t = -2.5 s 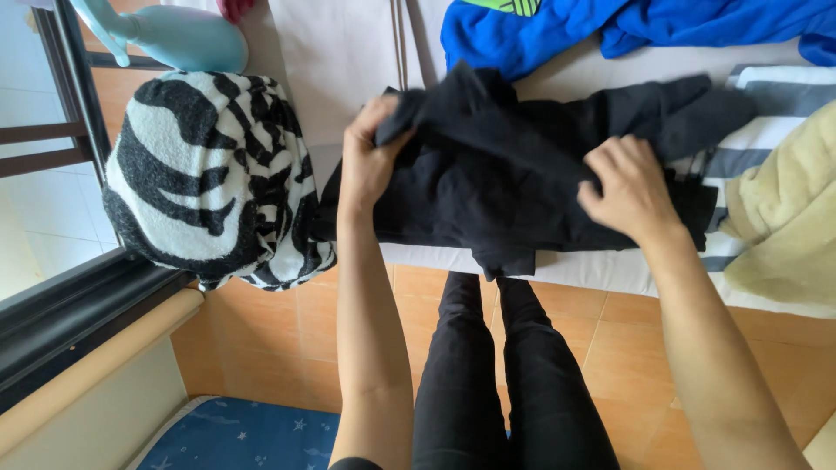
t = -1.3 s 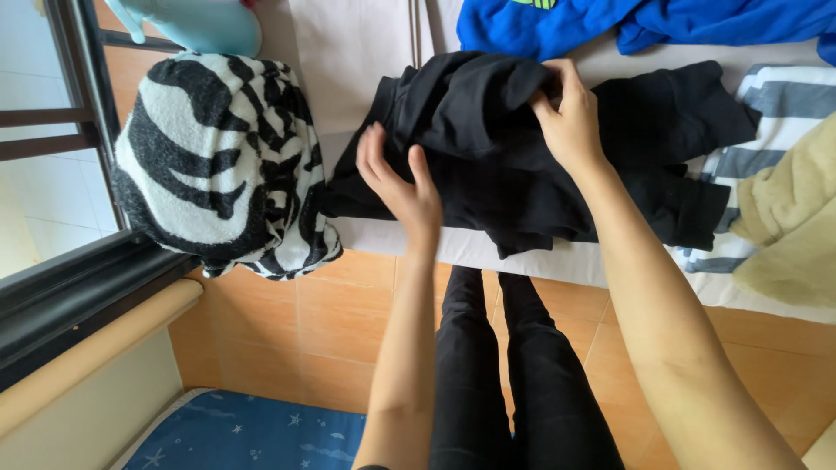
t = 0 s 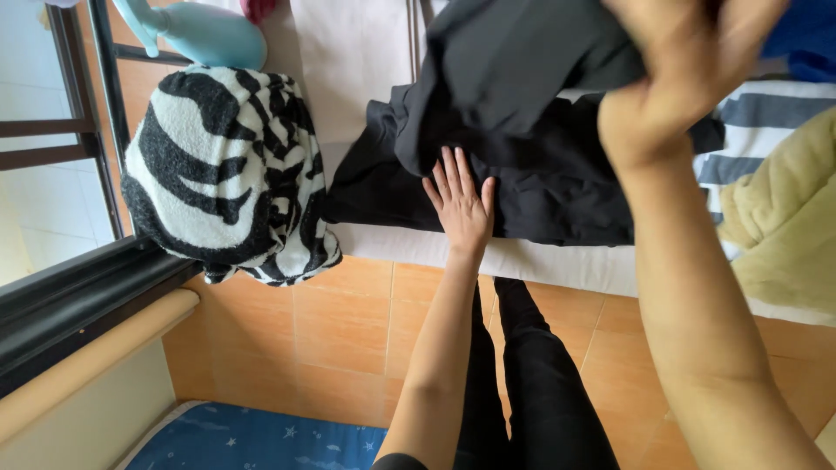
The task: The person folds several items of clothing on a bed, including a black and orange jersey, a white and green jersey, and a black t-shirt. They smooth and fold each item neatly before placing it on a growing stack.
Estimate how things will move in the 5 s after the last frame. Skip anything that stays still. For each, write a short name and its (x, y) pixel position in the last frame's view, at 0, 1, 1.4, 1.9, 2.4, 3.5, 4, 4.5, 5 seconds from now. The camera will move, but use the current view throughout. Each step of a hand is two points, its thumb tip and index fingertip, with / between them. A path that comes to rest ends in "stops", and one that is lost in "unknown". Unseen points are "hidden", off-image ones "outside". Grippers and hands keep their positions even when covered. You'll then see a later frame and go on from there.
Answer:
black sweatshirt with LA print: (516, 157) (513, 163) (500, 160) (517, 164) (537, 165) stops
left hand: (491, 178)/(457, 151) (422, 106)/(387, 100) (343, 101)/(344, 119) (480, 134)/(459, 100) (525, 129)/(503, 88) (379, 185)/(391, 160) (412, 126)/(393, 122) (391, 109)/(377, 106) (506, 149)/(489, 107)
right hand: (600, 43)/(595, 15) (465, 249)/(473, 229) (490, 153)/(502, 118) (591, 151)/(641, 132) (654, 110)/(665, 111) (656, 208)/(664, 202) (631, 121)/(646, 115) (627, 128)/(655, 127) (562, 159)/(572, 113)

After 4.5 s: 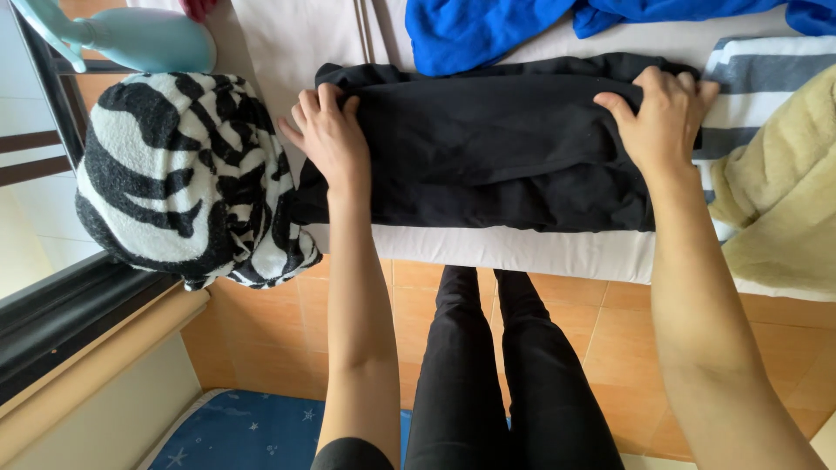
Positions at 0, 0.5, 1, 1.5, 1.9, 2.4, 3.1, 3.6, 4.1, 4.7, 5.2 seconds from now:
black sweatshirt with LA print: (499, 146) (504, 145) (498, 148) (495, 147) (444, 156) (340, 170) (357, 152) (445, 138) (531, 127) (539, 142) (537, 139)
left hand: (353, 99)/(338, 97) (475, 131)/(452, 88) (613, 224)/(616, 191) (603, 215)/(633, 182) (514, 242)/(491, 220) (294, 229)/(250, 239) (293, 192)/(278, 194) (370, 183)/(411, 150) (431, 170)/(423, 158) (467, 62)/(456, 61) (445, 51)/(427, 47)
right hand: (605, 98)/(635, 94) (536, 137)/(542, 87) (616, 102)/(624, 77) (641, 112)/(680, 77) (550, 89)/(558, 64) (293, 160)/(281, 128) (401, 165)/(453, 131) (442, 233)/(450, 207) (527, 221)/(540, 187) (570, 138)/(606, 112) (598, 148)/(620, 129)

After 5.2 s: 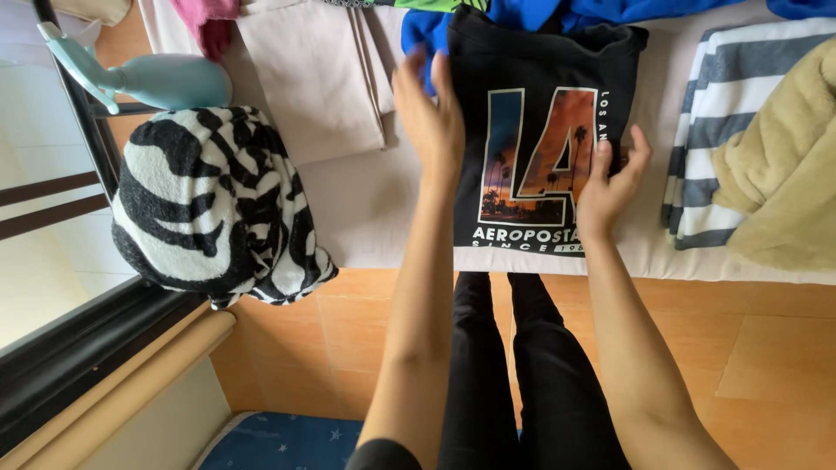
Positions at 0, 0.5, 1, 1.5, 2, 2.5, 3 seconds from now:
black sweatshirt with LA print: (542, 141) (532, 139) (587, 88) (536, 185) (527, 138) outside outside
left hand: (445, 61)/(427, 59) (467, 156)/(435, 149) (481, 132)/(477, 125) (475, 177)/(453, 175) (460, 121)/(441, 147) outside outside
right hand: (605, 146)/(626, 126) (597, 150)/(619, 141) (626, 162)/(646, 123) (589, 179)/(601, 175) (600, 124)/(615, 127) outside outside

